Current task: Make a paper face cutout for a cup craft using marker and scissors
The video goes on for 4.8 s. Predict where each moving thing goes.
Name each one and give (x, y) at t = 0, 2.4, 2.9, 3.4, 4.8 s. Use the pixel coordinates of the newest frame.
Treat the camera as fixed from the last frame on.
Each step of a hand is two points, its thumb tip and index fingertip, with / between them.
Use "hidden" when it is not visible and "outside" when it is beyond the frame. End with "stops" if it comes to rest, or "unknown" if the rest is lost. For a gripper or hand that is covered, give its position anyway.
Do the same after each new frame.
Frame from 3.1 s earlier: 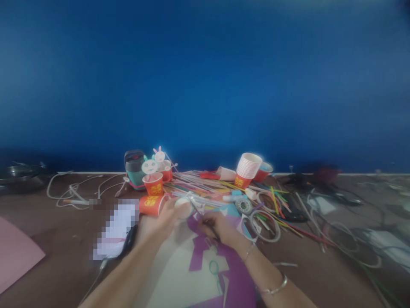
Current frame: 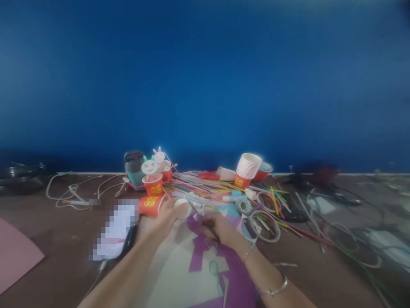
round white paper cutout: (182, 208) hidden (181, 211) (189, 211) (191, 237)
dark-handled scissors: (203, 220) (204, 221) (205, 223) (220, 226) (224, 232)
right hand: (200, 231)/(201, 233) (200, 232)/(201, 235) (202, 234)/(203, 237) (215, 237)/(218, 229) (234, 230)/(226, 220)

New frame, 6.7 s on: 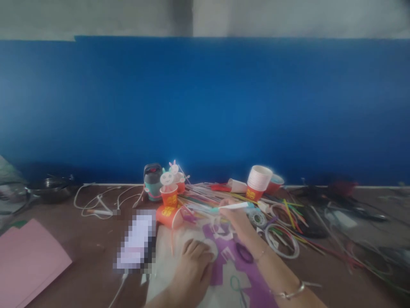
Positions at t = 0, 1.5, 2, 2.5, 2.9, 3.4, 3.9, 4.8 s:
white marker with teal cap: (229, 207) (220, 239) (219, 242) (194, 239) (196, 252) (200, 252) (206, 248) (199, 240)
white marker with dark tip: hidden hidden hidden hidden (228, 214) (208, 233) (218, 238) (222, 232)
left hand: (208, 264)/(218, 262) (206, 253)/(212, 258) (206, 258)/(216, 248) (196, 243)/(196, 241) (196, 248)/(203, 235) (202, 251)/(208, 245) (206, 254)/(210, 256) (203, 255)/(207, 245)
right hand: (222, 210)/(220, 211) (203, 236)/(209, 246) (203, 237)/(210, 249) (216, 220)/(215, 222) (239, 212)/(235, 211) (209, 229)/(209, 228) (200, 235)/(209, 244) (205, 227)/(212, 239)

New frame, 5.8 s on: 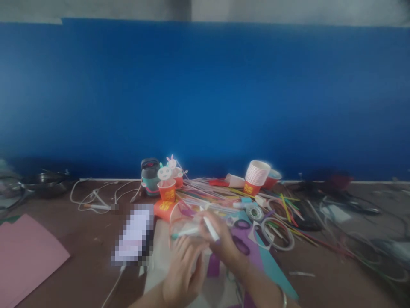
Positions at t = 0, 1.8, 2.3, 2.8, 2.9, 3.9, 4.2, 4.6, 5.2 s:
white marker with dark tip: (211, 228) hidden (228, 232) (228, 228) (224, 233) (220, 233) stops
left hand: (199, 257)/(210, 248) (198, 282)/(210, 263) (199, 278)/(210, 264) (201, 279)/(209, 262) (199, 282)/(207, 263) stops

